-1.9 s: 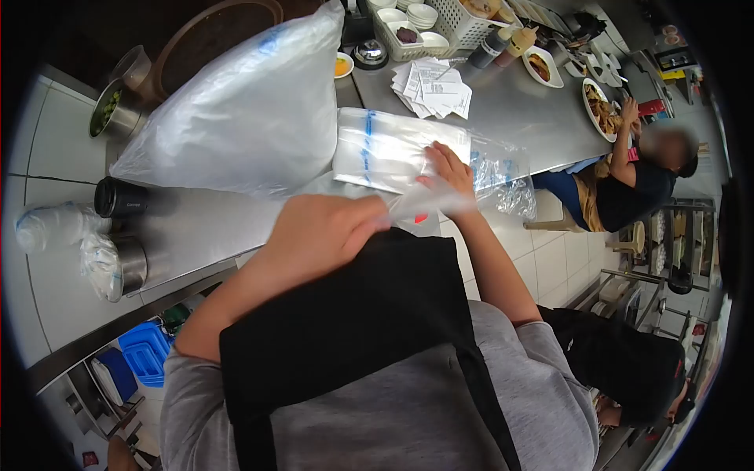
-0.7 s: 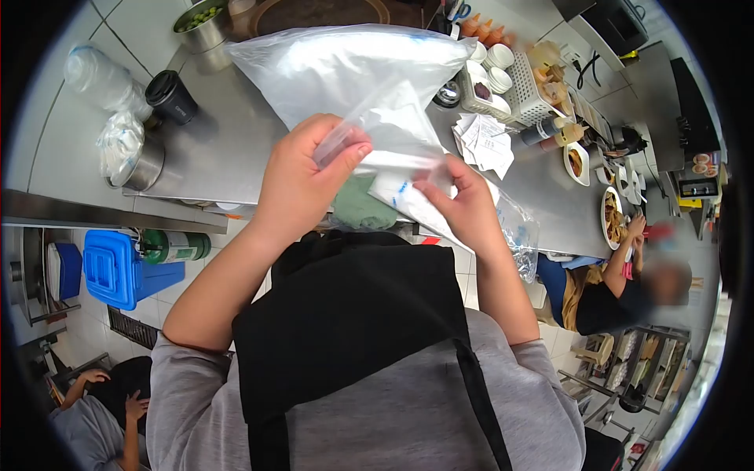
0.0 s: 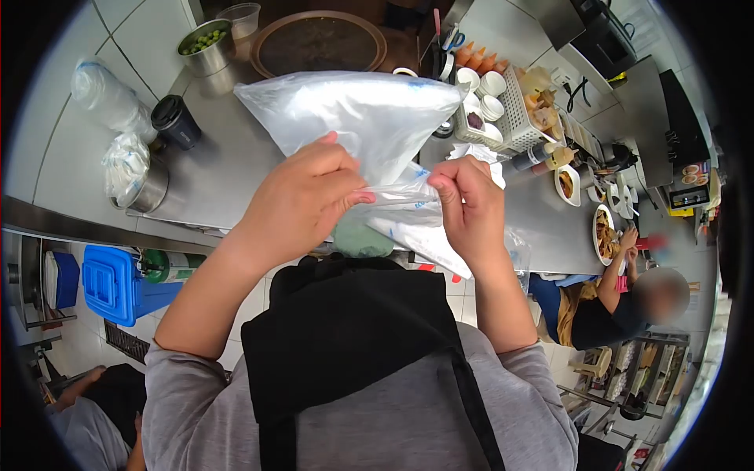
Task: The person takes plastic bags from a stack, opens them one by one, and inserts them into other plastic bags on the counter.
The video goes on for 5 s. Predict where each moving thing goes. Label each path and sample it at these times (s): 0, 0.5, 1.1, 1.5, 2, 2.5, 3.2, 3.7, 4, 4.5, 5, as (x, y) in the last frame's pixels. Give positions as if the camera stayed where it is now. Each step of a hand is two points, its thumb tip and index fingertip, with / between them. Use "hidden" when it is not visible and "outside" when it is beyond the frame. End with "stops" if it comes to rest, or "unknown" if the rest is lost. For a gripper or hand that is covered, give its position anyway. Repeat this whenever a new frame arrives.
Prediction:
clear plastic bag with blue print: (395, 198) (373, 188) (380, 156) (347, 152) (343, 127) (362, 141) (377, 136) (382, 136) (438, 156) (588, 452) (500, 309)
left hand: (360, 192)/(363, 186) (350, 171)/(346, 180) (347, 143)/(311, 154) (271, 88)/(277, 80) (273, 81)/(306, 57) (291, 117)/(312, 92) (284, 139)/(274, 100) (279, 126)/(277, 119) (280, 126)/(276, 117) outside/(665, 426) (509, 425)/(574, 394)
right hand: (425, 179)/(431, 179) (423, 163)/(419, 169) (452, 91)/(441, 93) (460, 90)/(459, 75) (438, 75)/(418, 55) (426, 95)/(409, 82) (443, 143)/(435, 114) (433, 139)/(445, 124) (451, 197)/(398, 166) (444, 384)/(389, 332) (400, 269)/(406, 243)

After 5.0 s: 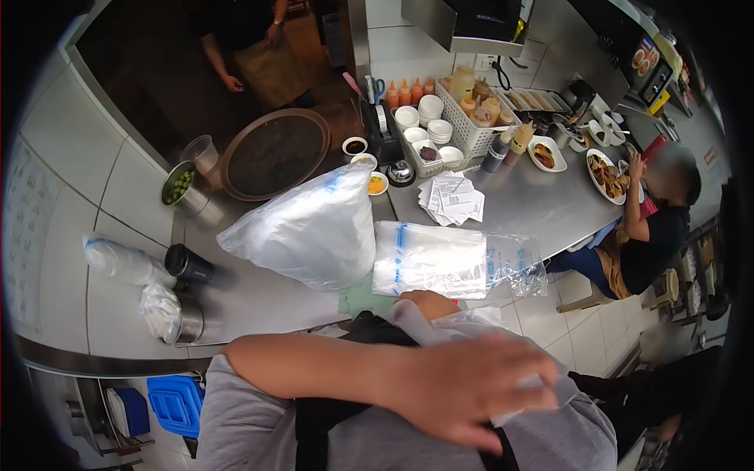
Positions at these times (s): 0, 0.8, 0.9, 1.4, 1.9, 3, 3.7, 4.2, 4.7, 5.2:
clear plastic bag with blue print: (483, 330) (486, 251) (437, 252) (280, 271) (312, 251) (290, 238) (305, 235) (280, 231) (283, 235) (304, 227)
left hand: (494, 436)/(553, 394) (390, 272)/(391, 268) (380, 268)/(372, 264) (213, 233)/(232, 250) (279, 246)/(278, 232) (321, 284)/(321, 281) (301, 253)/(296, 244) (292, 273)/(295, 267) (322, 288)/(316, 283) (324, 281)/(316, 274)
right hand: (401, 323)/(400, 300) (519, 248)/(509, 217) (460, 318)/(442, 293) (375, 295)/(373, 280) (356, 208)/(347, 206) (362, 253)/(368, 235) (366, 237)/(366, 232) (341, 257)/(337, 266) (356, 236)/(357, 240) (367, 234)/(365, 231)

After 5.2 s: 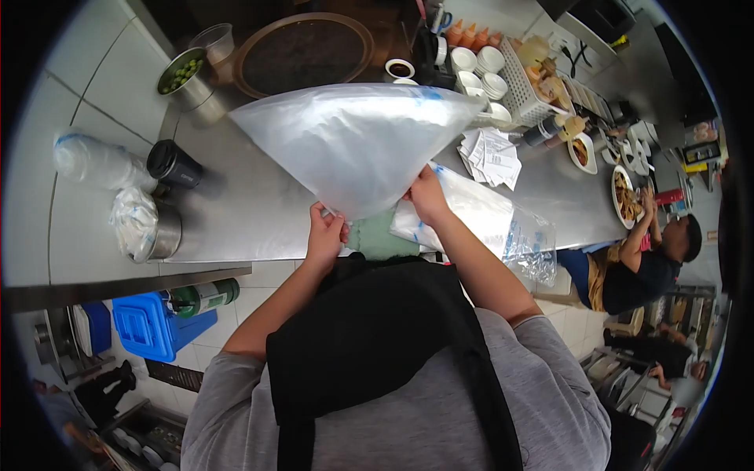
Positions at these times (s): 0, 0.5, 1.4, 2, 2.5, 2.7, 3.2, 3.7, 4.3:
stack of clear plastic bags: (462, 214) (462, 214) (466, 226) (499, 211) (531, 218) (525, 248) (481, 242) (472, 228) (491, 246)
left hand: (338, 209)/(329, 198) (400, 234)/(403, 226) (410, 247)/(421, 243) (450, 233)/(444, 205) (486, 193)/(486, 177) (515, 220)/(534, 208) (465, 248)/(471, 211) (479, 203)/(475, 189) (447, 206)/(459, 193)
right hand: (402, 167)/(400, 163) (408, 250)/(406, 236) (447, 246)/(473, 203) (535, 204)/(539, 192) (607, 197)/(625, 186) (553, 252)/(613, 202) (483, 283)/(482, 271) (488, 228)/(494, 216) (514, 216)/(510, 207)

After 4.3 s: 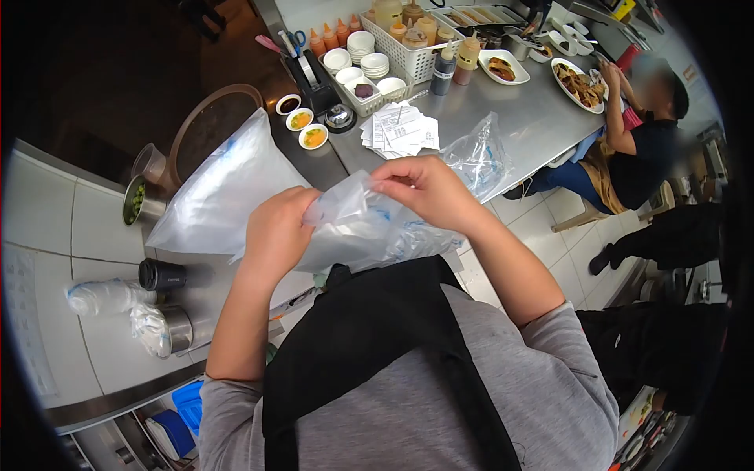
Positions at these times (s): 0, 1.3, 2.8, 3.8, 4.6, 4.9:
stack of clear plastic bags: (368, 230) (349, 247) (315, 249) stops
clear plastic bag with blue print: hidden (305, 228) (215, 239) (221, 205) (226, 165) (217, 192)
left hand: (311, 216)/(318, 199) (298, 302)/(306, 292) (242, 283)/(240, 276) (175, 242)/(171, 195) (210, 241)/(198, 214) (216, 239)/(178, 186)
right hand: (375, 189)/(373, 181) (304, 189)/(311, 183) (223, 124)/(231, 145) (221, 182)/(196, 164) (251, 94)/(233, 95) unknown

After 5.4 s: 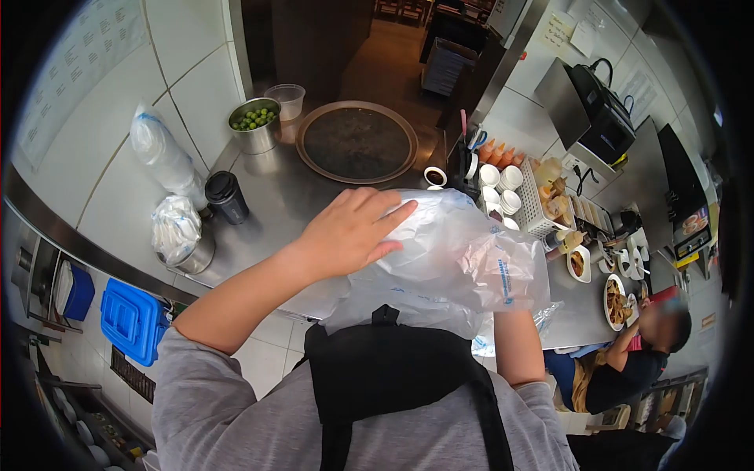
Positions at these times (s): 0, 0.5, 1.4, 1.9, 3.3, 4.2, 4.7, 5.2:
clear plastic bag with blue print: (454, 247) (433, 240) (407, 236) (401, 229) (400, 218) stops
clear plastic bag with blue print: hidden hidden hidden hidden (516, 305) (488, 314) (473, 294) (469, 270)
left hand: (390, 243)/(418, 201) (369, 211)/(371, 197) (347, 266)/(341, 244) (344, 257)/(342, 242) (409, 306)/(411, 294) (452, 279)/(447, 256) (442, 262)/(450, 261) (364, 305)/(373, 305)

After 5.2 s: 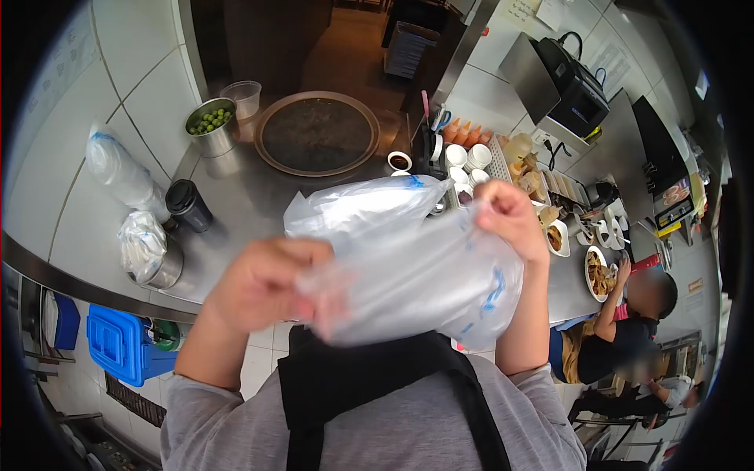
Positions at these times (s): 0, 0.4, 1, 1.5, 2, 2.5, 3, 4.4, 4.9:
clear plastic bag with blue print: (418, 280) (359, 229) (354, 232) (355, 209) (354, 208) (366, 202) (366, 202) hidden hidden
clear plastic bag with blue print: hidden hidden hidden hidden hidden (360, 283) (377, 272) (372, 221) (351, 201)
left hand: (312, 320)/(324, 318) (309, 244)/(314, 232) (322, 231)/(320, 220) (305, 238)/(298, 220) (332, 265)/(325, 247) (341, 286)/(340, 284) (364, 255)/(358, 245) (305, 167)/(312, 168) (318, 202)/(319, 200)
right hand: (477, 212)/(482, 208) (378, 209)/(377, 210) (376, 217)/(373, 220) (392, 243)/(386, 238) (367, 256)/(378, 244) (369, 269)/(373, 267) (375, 252)/(384, 256) (403, 191)/(407, 176) (368, 218)/(366, 207)

